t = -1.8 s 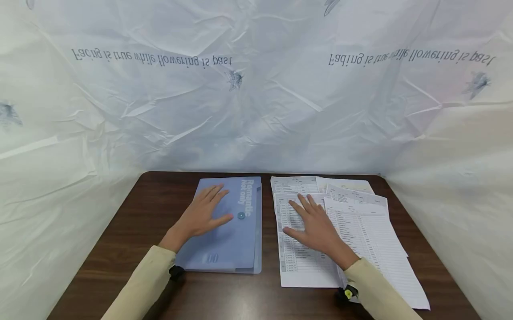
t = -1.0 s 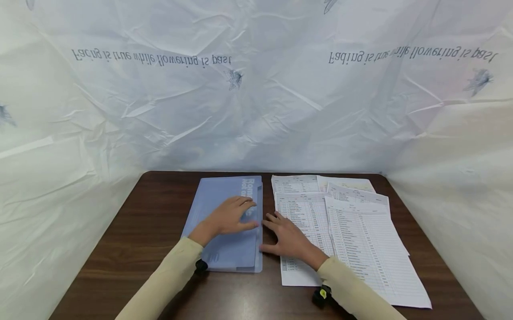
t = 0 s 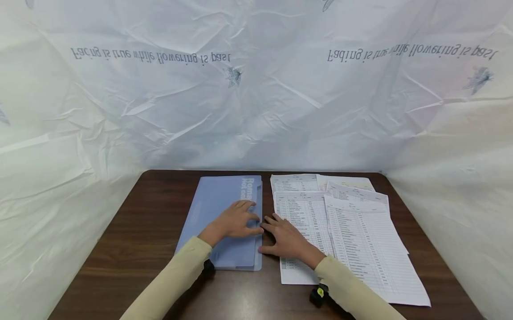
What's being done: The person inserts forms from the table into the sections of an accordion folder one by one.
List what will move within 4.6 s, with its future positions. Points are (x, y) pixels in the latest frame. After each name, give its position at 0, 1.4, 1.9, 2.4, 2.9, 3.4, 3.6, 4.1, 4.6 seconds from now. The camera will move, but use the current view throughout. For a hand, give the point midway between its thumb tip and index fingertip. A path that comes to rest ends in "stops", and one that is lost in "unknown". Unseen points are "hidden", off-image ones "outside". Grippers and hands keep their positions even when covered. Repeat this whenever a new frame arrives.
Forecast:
left hand: (262, 227) (250, 208) (241, 204) (233, 202) (221, 196) (217, 193) stops

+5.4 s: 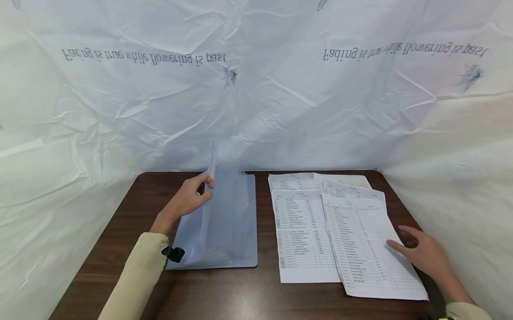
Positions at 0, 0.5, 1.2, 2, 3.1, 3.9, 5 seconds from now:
white printed form: (370, 241) (370, 241) (369, 243) (368, 238) (352, 215) (324, 193) (271, 184)
right hand: (400, 238) (404, 244) (408, 248) (408, 245) (391, 223) (363, 204) (310, 190)

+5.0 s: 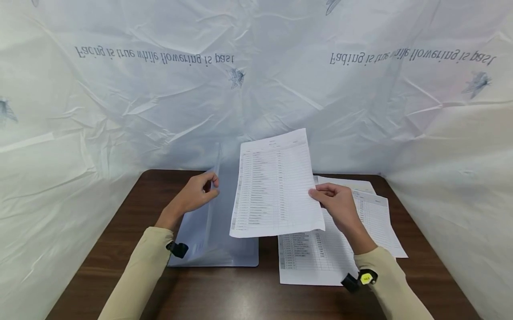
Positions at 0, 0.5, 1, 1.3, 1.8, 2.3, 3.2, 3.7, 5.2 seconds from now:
white printed form: (275, 184) (259, 185) (250, 190) (246, 192) (240, 195) (235, 197) (228, 198) (226, 199) (222, 200)
right hand: (313, 191) (297, 188) (284, 189) (279, 191) (270, 192) (262, 193) (245, 195) (239, 196) (232, 199)

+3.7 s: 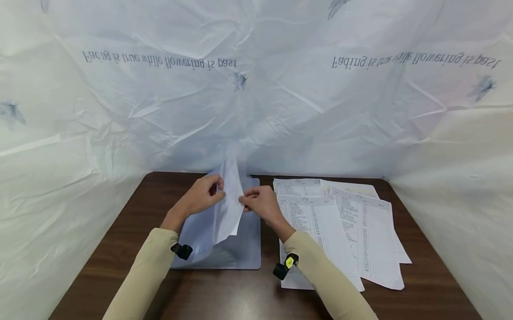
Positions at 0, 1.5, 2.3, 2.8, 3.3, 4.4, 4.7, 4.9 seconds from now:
right hand: (241, 199) (234, 202) (231, 202) (247, 196) (282, 191) (341, 216) (346, 225) (346, 231)

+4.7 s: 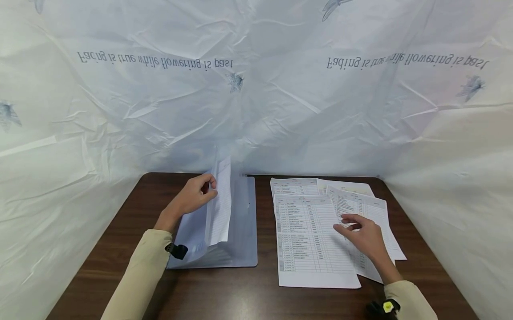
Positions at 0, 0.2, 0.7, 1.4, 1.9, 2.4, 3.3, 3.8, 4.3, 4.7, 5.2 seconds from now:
white printed form: (311, 238) (311, 238) (311, 238) (311, 238) (310, 239) (312, 238) (313, 232) (313, 224) (313, 217) (311, 210) (307, 204)
right hand: (342, 223) (342, 229) (343, 238) (342, 240) (344, 241) (346, 238) (348, 236) (350, 230) (349, 222) (348, 215) (344, 208)

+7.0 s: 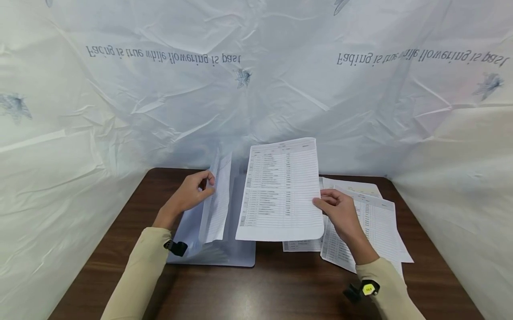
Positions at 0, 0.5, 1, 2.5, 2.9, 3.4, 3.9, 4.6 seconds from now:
white printed form: (281, 190) (273, 192) (264, 195) (245, 199) (240, 201) (236, 202) (234, 204) (232, 207)
right hand: (318, 198) (308, 198) (299, 198) (275, 202) (269, 202) (264, 202) (258, 205) (249, 206)

